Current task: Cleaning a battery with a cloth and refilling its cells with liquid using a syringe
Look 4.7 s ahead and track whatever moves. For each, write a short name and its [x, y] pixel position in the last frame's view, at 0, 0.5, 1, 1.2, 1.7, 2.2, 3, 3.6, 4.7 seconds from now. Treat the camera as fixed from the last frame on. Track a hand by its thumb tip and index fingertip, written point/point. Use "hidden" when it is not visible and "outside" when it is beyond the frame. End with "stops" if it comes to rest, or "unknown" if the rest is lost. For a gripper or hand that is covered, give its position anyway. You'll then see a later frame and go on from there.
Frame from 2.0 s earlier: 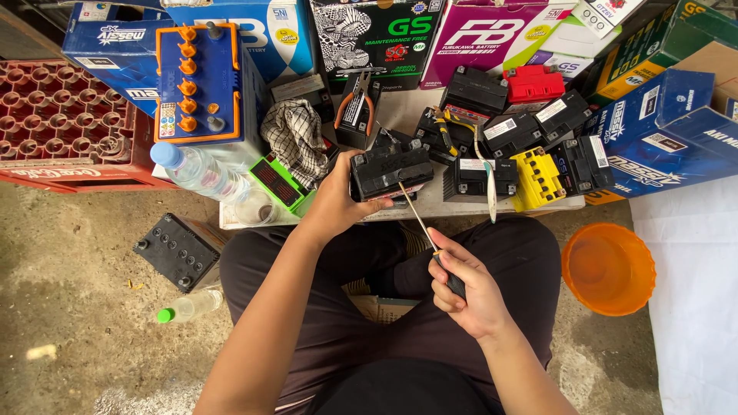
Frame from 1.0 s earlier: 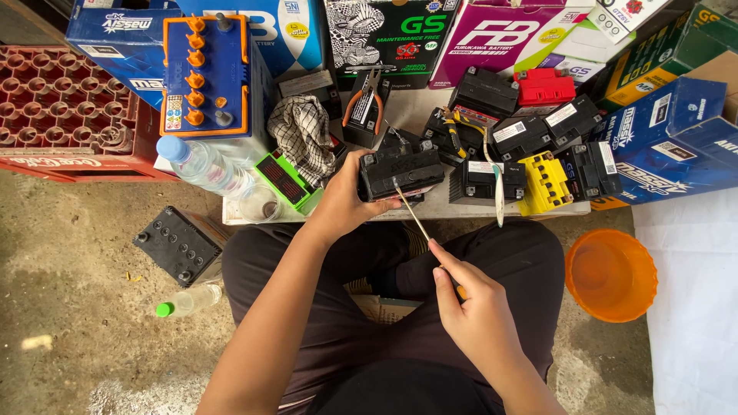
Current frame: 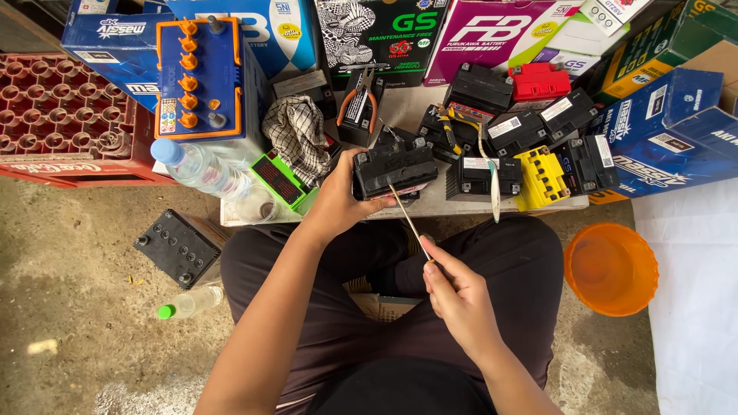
flathead screwdriver with black and orange handle: [423, 247] [416, 248] [418, 246] [415, 244] [407, 247] [409, 245] [403, 225] [412, 238] [430, 235]
black battery cell cap strip: [398, 178] [398, 178] [398, 178] [398, 178] [398, 178] [398, 178] [400, 168] [402, 168] [391, 161]
left hand: [391, 206]/[366, 155] [390, 205]/[364, 154] [391, 204]/[366, 154] [390, 205]/[366, 155] [390, 204]/[364, 154] [390, 203]/[365, 152] [393, 207]/[369, 147] [396, 193]/[392, 163] [380, 172]/[381, 152]
right hand: [428, 272]/[420, 241] [427, 264]/[414, 237] [422, 281]/[421, 250] [423, 275]/[417, 246] [409, 277]/[406, 246] [411, 276]/[410, 244] [410, 248]/[401, 219] [412, 252]/[404, 225] [432, 268]/[432, 240]

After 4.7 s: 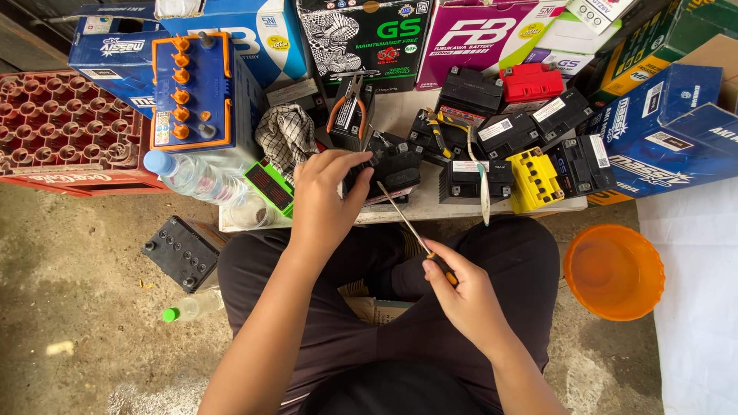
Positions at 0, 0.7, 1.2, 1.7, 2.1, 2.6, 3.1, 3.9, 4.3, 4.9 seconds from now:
flathead screwdriver with black and orange handle: [420, 237] [454, 232] [444, 234] [449, 232] [467, 213] [519, 144] [521, 143] [525, 150] stops
black battery cell cap strip: [378, 165] [395, 183] [395, 183] [347, 161] [341, 165] [371, 164] [374, 164] [355, 167] [383, 199] [345, 195]
left hand: [367, 177]/[368, 157] [399, 195]/[401, 183] [400, 193]/[403, 183] [355, 170]/[347, 156] [345, 175]/[336, 163] [369, 175]/[362, 166] [371, 176]/[365, 164] [358, 173]/[350, 155] [381, 209]/[377, 187] [356, 214]/[341, 180]
right hand: [425, 270]/[424, 242] [455, 268]/[452, 244] [446, 269]/[444, 245] [449, 268]/[448, 243] [470, 245]/[470, 217] [517, 170]/[525, 154] [514, 165]/[530, 147] [443, 183]/[446, 152] [400, 208]/[398, 184] [366, 205]/[363, 178]

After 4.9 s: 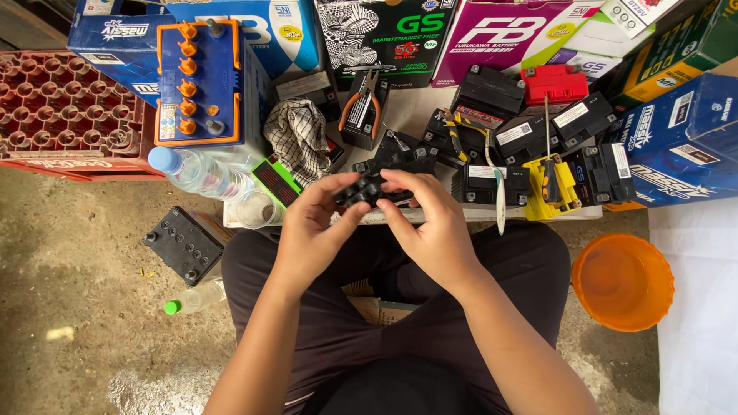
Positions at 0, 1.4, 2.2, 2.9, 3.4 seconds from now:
black six-cell motorcycle battery: [394, 165] [394, 165] [394, 165] [394, 182] [391, 182]
black battery cell cap strip: [362, 190] [289, 179] stops
left hand: [370, 210]/[357, 174] [289, 176]/[286, 163] [268, 166]/[268, 154] [290, 182]/[276, 155] [383, 217]/[363, 150]
right hand: [382, 201]/[381, 173] [410, 189]/[432, 147] [430, 204]/[445, 176] [406, 211]/[438, 147] [397, 212]/[418, 150]

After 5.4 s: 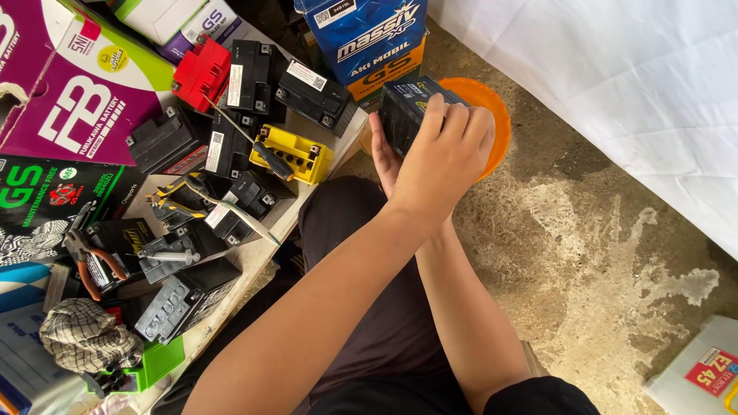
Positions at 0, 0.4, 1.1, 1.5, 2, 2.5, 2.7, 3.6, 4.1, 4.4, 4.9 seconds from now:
black six-cell motorcycle battery: [413, 113] [396, 119] [308, 223] [225, 308] [143, 342] [151, 325] [151, 324] [158, 318] [156, 319] [137, 321] [137, 321]
clear syringe with needle: [168, 256] [168, 256] [168, 256] [168, 256] [168, 256] [168, 256] [168, 256] [165, 263] [168, 255] [202, 262] [323, 248]
left hand: [411, 127]/[424, 109] [427, 129]/[446, 115] [310, 270]/[237, 220] [215, 369]/[146, 329] [146, 387]/[76, 373] [141, 378]/[73, 359] [139, 378]/[71, 359] [138, 379]/[71, 359] [134, 382]/[62, 365] [109, 410]/outside [286, 318]/[293, 287]
right hand: [421, 138]/[393, 116] [440, 148]/[409, 128] [318, 257]/[329, 167] [229, 354]/[196, 283] [146, 378]/[100, 324] [147, 366]/[110, 308] [144, 366]/[105, 309] [181, 288]/[156, 289] [173, 297]/[152, 293] [186, 334]/[163, 313] [304, 320]/[331, 278]

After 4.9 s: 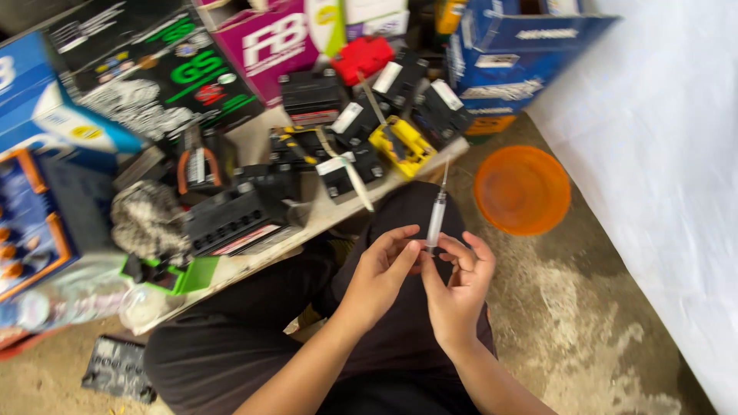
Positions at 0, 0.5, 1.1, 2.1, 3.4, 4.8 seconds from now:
clear syringe with needle: [437, 219] [493, 226] [503, 216] [498, 212] [489, 212] [491, 209]
left hand: [415, 253]/[420, 233] [500, 247]/[488, 227] [513, 224]/[494, 206] [503, 217]/[488, 209] [495, 217]/[484, 209] [494, 215]/[481, 207]
right hand: [422, 263]/[464, 236] [510, 241]/[502, 232] [518, 208]/[496, 215] [515, 204]/[495, 210] [504, 205]/[488, 211] [508, 201]/[486, 206]

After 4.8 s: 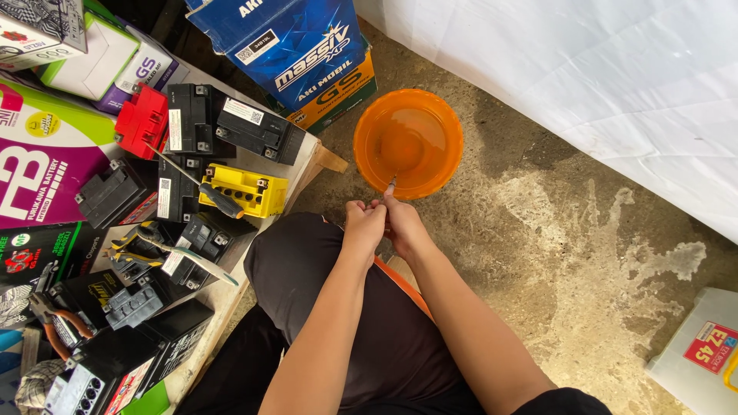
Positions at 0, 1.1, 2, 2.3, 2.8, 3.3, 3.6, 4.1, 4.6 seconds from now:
left hand: [383, 206]/[369, 203] [380, 212]/[369, 207] [377, 219]/[367, 212] stops

